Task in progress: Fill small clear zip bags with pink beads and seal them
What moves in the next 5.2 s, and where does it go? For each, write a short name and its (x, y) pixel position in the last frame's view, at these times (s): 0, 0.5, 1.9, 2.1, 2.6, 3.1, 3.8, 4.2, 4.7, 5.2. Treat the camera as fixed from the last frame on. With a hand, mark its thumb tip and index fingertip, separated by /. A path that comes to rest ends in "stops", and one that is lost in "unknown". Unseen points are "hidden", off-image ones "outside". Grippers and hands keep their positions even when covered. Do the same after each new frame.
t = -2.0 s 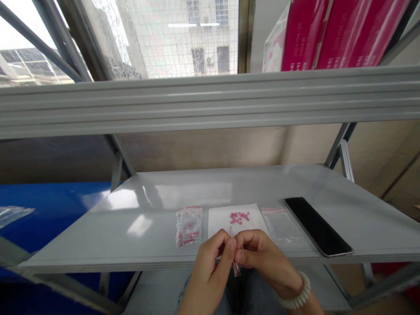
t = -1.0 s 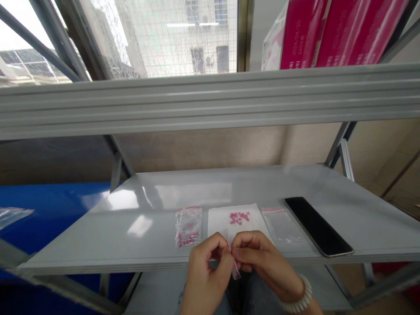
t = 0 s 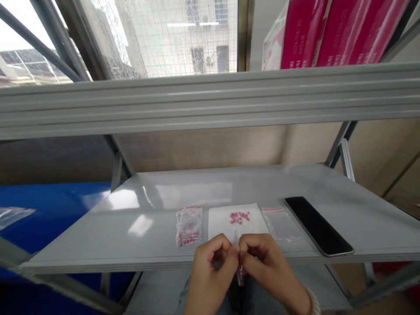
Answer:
small clear zip bag: (239, 262) (233, 258) (235, 260) (237, 260) (228, 266) (224, 279) (229, 263) (211, 212) (218, 213) (222, 213)
left hand: (239, 246)/(232, 267) (239, 243)/(232, 267) (240, 278)/(235, 229) (243, 274)/(239, 230) (240, 253)/(238, 235) (238, 252)/(246, 255) (235, 243)/(242, 239) (220, 219)/(221, 203) (222, 223)/(228, 209) (223, 223)/(228, 210)
right hand: (236, 254)/(246, 271) (229, 250)/(237, 268) (244, 257)/(256, 264) (245, 252)/(260, 258) (247, 252)/(236, 255) (239, 258)/(238, 266) (244, 240)/(232, 239) (241, 228)/(234, 233) (239, 236)/(228, 235) (239, 238)/(227, 234)

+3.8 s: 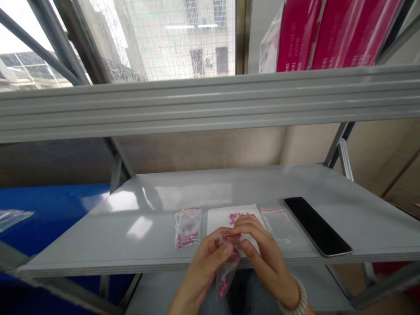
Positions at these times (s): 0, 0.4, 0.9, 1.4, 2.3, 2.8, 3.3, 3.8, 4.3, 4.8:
small clear zip bag: (226, 264) (209, 214) (217, 214) (220, 214) (223, 214) (222, 226) (240, 258) (237, 259) (226, 259) (226, 257)
left hand: (233, 244)/(240, 241) (219, 220)/(219, 204) (220, 224)/(227, 210) (221, 224)/(227, 211) (219, 222)/(226, 215) (228, 231)/(229, 209) (244, 262)/(244, 250) (218, 249)/(220, 253) (207, 243)/(206, 252) (214, 256)/(214, 248)
right hand: (242, 241)/(229, 240) (239, 229)/(233, 234) (237, 237)/(226, 237) (238, 239)/(226, 236) (238, 240)/(226, 236) (240, 233)/(238, 216) (244, 232)/(247, 242) (249, 235)/(249, 245) (236, 239)/(242, 252) (237, 250)/(243, 262)

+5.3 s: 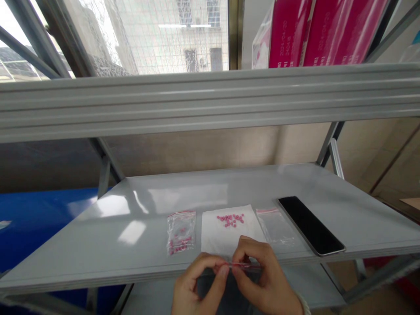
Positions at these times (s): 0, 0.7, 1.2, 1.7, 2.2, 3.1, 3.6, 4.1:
small clear zip bag: (230, 278) (233, 278) (235, 280) (239, 276) (275, 235) (275, 228) stops
right hand: (235, 266)/(238, 277) (236, 266)/(237, 272) (240, 265)/(243, 270) (252, 257)/(254, 265) (292, 218)/(293, 225) (211, 230)/(199, 227) (192, 253)/(180, 243) (197, 247)/(185, 238)

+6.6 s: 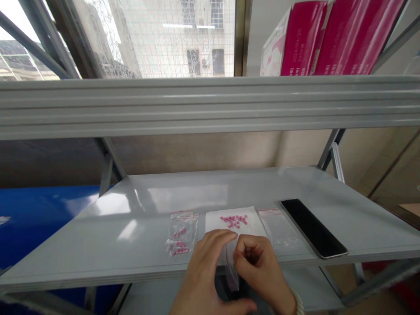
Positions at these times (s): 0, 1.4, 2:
small clear zip bag with pink beads: (231, 265) (228, 273) (207, 253)
left hand: (242, 295)/(234, 237) (234, 272)/(241, 254) (218, 237)/(215, 226)
right hand: (237, 259)/(244, 266) (241, 258)/(240, 272) (247, 243)/(236, 237)

